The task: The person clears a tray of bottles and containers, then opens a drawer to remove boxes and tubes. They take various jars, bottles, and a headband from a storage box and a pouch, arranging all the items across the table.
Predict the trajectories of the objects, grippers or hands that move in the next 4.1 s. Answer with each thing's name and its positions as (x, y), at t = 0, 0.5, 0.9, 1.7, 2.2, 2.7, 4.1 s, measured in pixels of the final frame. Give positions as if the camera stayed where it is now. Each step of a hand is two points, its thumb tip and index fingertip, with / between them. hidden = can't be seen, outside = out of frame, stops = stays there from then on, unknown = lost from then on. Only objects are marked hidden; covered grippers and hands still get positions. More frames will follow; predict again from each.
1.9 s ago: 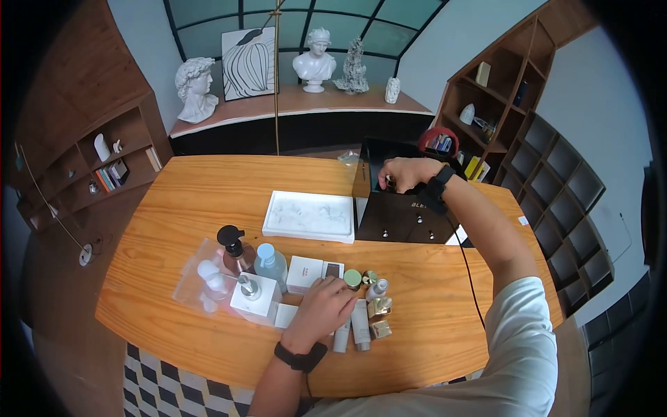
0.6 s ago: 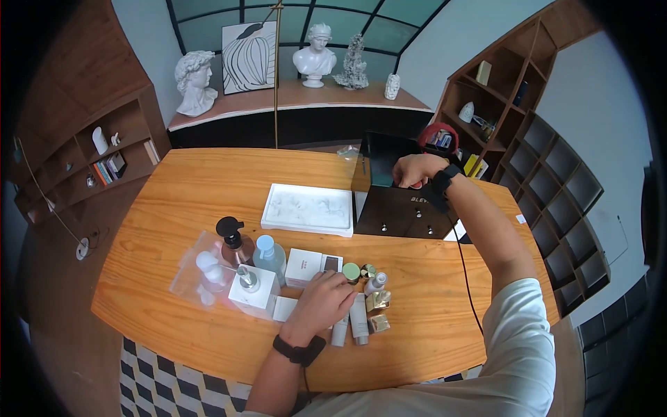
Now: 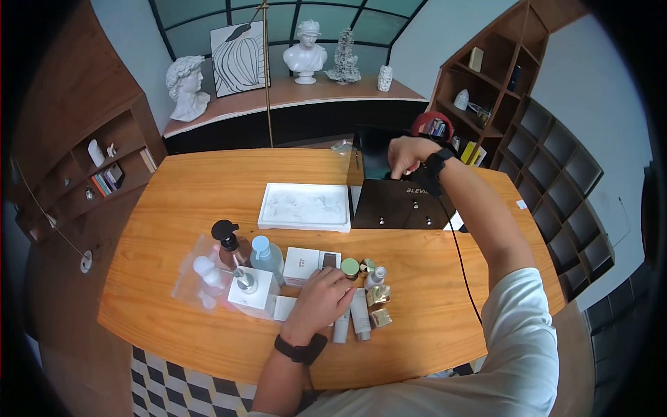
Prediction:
small jar with gold lid: hidden (416, 261) (403, 265) (382, 271) stops
black drawer with silver knob: (428, 219) (428, 219) (428, 219) (428, 219) (428, 221) (437, 235) (432, 246)
square green perfume bottle with white cap: hidden hidden hidden hidden hidden (428, 240) (419, 306)
right hand: (399, 183)/(402, 173) (421, 268)/(418, 257) (390, 292)/(387, 280) (403, 301)/(384, 261) (430, 238)/(431, 221) (435, 277)/(438, 263) (415, 317)/(424, 296)

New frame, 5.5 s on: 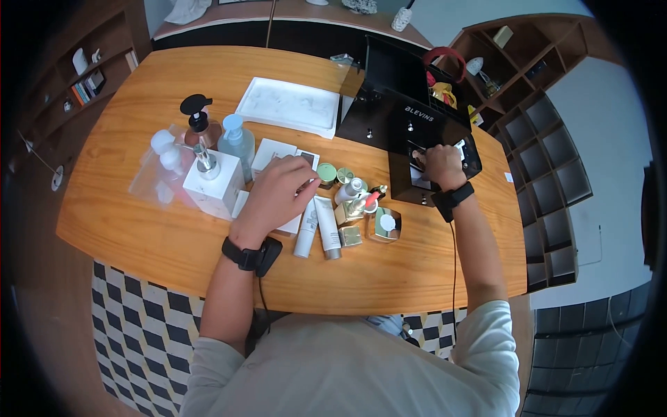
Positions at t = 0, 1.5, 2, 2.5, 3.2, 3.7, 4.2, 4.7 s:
black drawer with silver knob: (415, 181) (415, 181) (415, 181) (415, 181) (415, 181) (421, 176) (413, 151) (420, 148)
round jar with white lid: hidden hidden (426, 155) (424, 247) (432, 228) stops
black square compact with portrait: (416, 157) (417, 156) (436, 155) (437, 250) (400, 259) (404, 253) stops
right hand: (428, 164)/(432, 160) (414, 178)/(423, 141) (431, 171)/(440, 140) (430, 265)/(438, 233) (397, 276)/(411, 242) (442, 206)/(441, 203) (417, 161)/(420, 150) (434, 92)/(437, 82)

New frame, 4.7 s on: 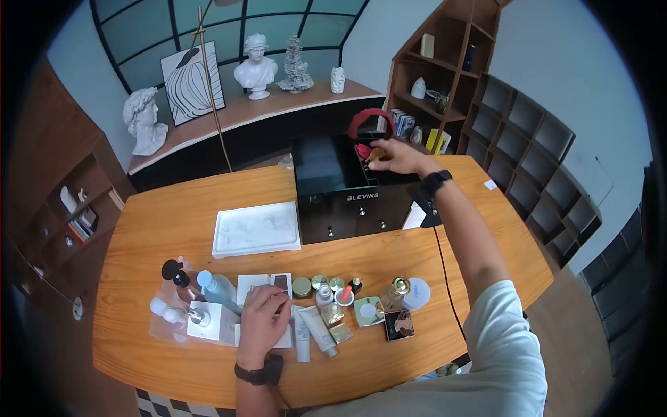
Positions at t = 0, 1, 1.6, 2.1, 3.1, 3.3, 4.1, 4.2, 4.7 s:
red and yellow scrunchies: (371, 154) (402, 130) (431, 269) stops
metal wristwatch: hidden (367, 165) (367, 165) (367, 165) hidden hidden hidden hidden (453, 236)
small red and gold jewelry: hidden hidden hidden hidden hidden hidden hidden (365, 172) (435, 255)
right hand: (370, 163)/(371, 149) (383, 134)/(394, 117) (425, 279)/(434, 258) (418, 192)/(417, 187) (369, 175)/(376, 171) (369, 174)/(374, 169) (371, 171)/(364, 172) (370, 170)/(365, 169) (440, 253)/(440, 251)

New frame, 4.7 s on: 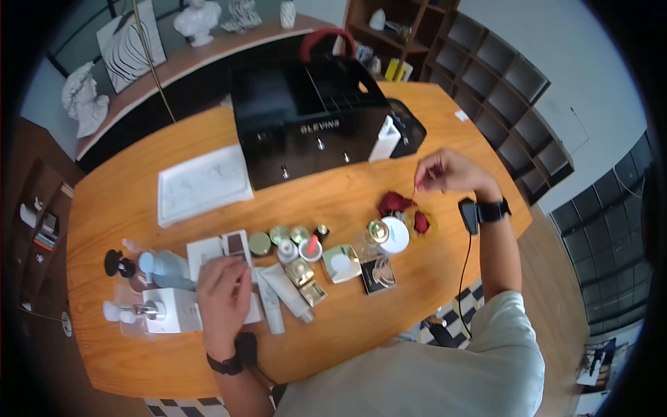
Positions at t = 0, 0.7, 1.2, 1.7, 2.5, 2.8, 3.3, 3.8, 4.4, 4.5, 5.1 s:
metal wristwatch: (435, 170) (434, 240) (413, 248) stops
small red and gold jewelry: (415, 193) (410, 262) stops
dark red headband: (327, 40) (327, 40) (327, 40) (327, 40) (320, 41) (391, 24) (420, 242) (409, 244) stops
slim white bottle: hidden hidden hidden hidden hidden hidden hidden (396, 124) (381, 123) (396, 120) (389, 166)
left hand: (245, 272)/(243, 269) (252, 270)/(249, 267) (248, 272)/(245, 268) (246, 272)/(244, 271) (250, 273)/(247, 270) (250, 272)/(248, 271) (250, 271)/(249, 267) (243, 271)/(242, 267) (237, 280)/(235, 276) (232, 287)/(231, 284) (231, 316)/(228, 314)
right hand: (420, 190)/(419, 188) (421, 250)/(430, 229) (431, 231)/(436, 216) (317, 89)/(314, 89) (340, 54)/(334, 46) (414, 39)/(420, 30) (436, 251)/(436, 243) (450, 235)/(449, 227) (384, 124)/(385, 114) (401, 115)/(406, 108) (400, 136)/(401, 131)

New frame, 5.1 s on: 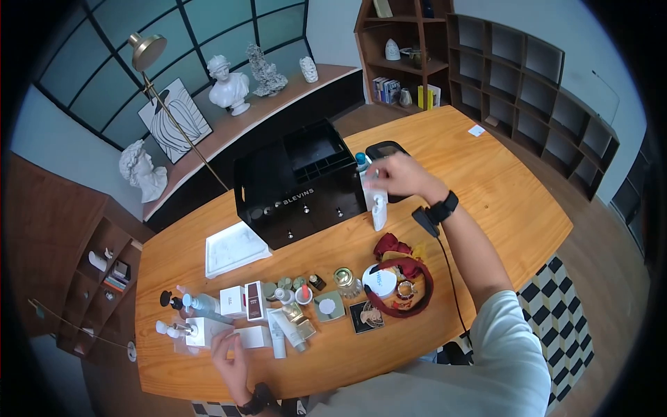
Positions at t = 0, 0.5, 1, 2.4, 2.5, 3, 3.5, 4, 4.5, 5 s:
green bottle with teal cap: (361, 161) (369, 143) (393, 215) stops
black mesh zip pouch: (389, 156) (389, 156) (389, 156) (467, 269) (467, 269) (469, 276) (468, 279) (468, 295) (464, 297) (466, 309)
left hand: (238, 338)/(237, 337) (232, 343)/(234, 342) (237, 324)/(239, 321) (477, 310)/(483, 299) (478, 310)/(483, 301) (449, 311)/(456, 305) (467, 331)/(466, 327) (477, 331)/(484, 309) (482, 337)/(481, 319) (477, 267)/(481, 266)
right hand: (367, 187)/(374, 180) (376, 140)/(379, 128) (394, 214)/(396, 201) (479, 311)/(482, 312) (479, 309)/(482, 310) (504, 298)/(505, 302) (503, 285)/(504, 289) (510, 275)/(510, 276) (483, 237)/(480, 240) (482, 281)/(484, 276)

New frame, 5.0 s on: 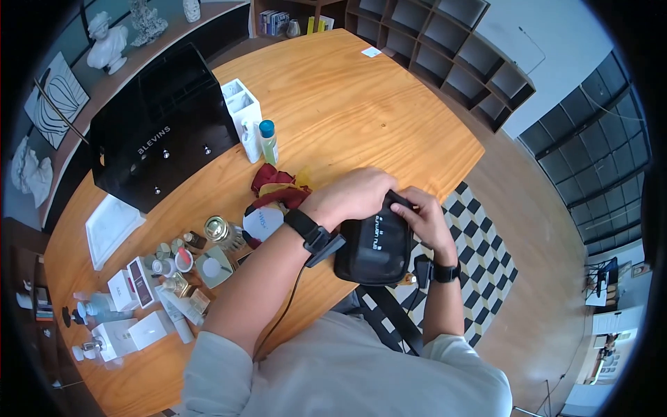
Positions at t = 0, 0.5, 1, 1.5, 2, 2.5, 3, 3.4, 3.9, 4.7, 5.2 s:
black mesh zip pouch: (375, 240) (378, 225) (378, 222) (377, 225) (389, 217) (373, 212) (365, 223) (346, 223) (342, 223) (340, 232) (344, 251)
bunch of amber bottles with black caps: hidden hidden hidden hidden hidden hidden (380, 201) (375, 139) (354, 148) stops
pair of dark brown bottles with black caps: hidden hidden hidden hidden hidden (378, 244) (378, 244) (378, 244) (378, 244) (391, 225) (385, 165)
left hand: (382, 192)/(387, 190) (364, 181)/(374, 174) (355, 166)/(348, 172) (353, 178)/(360, 171) (349, 178)/(348, 175) (354, 222)/(344, 218) (344, 239)/(345, 257) (319, 260)/(326, 268) (318, 263)/(327, 268) (323, 276)/(325, 272) (323, 290)/(317, 285)
right hand: (390, 207)/(392, 201) (380, 187)/(380, 180) (384, 189)/(392, 179) (385, 180)/(388, 167) (420, 161)/(415, 144) (383, 197)/(376, 172) (381, 223)/(367, 194) (361, 158)/(366, 132) (352, 165)/(371, 118) (385, 253)/(372, 216) (369, 177)/(378, 151)

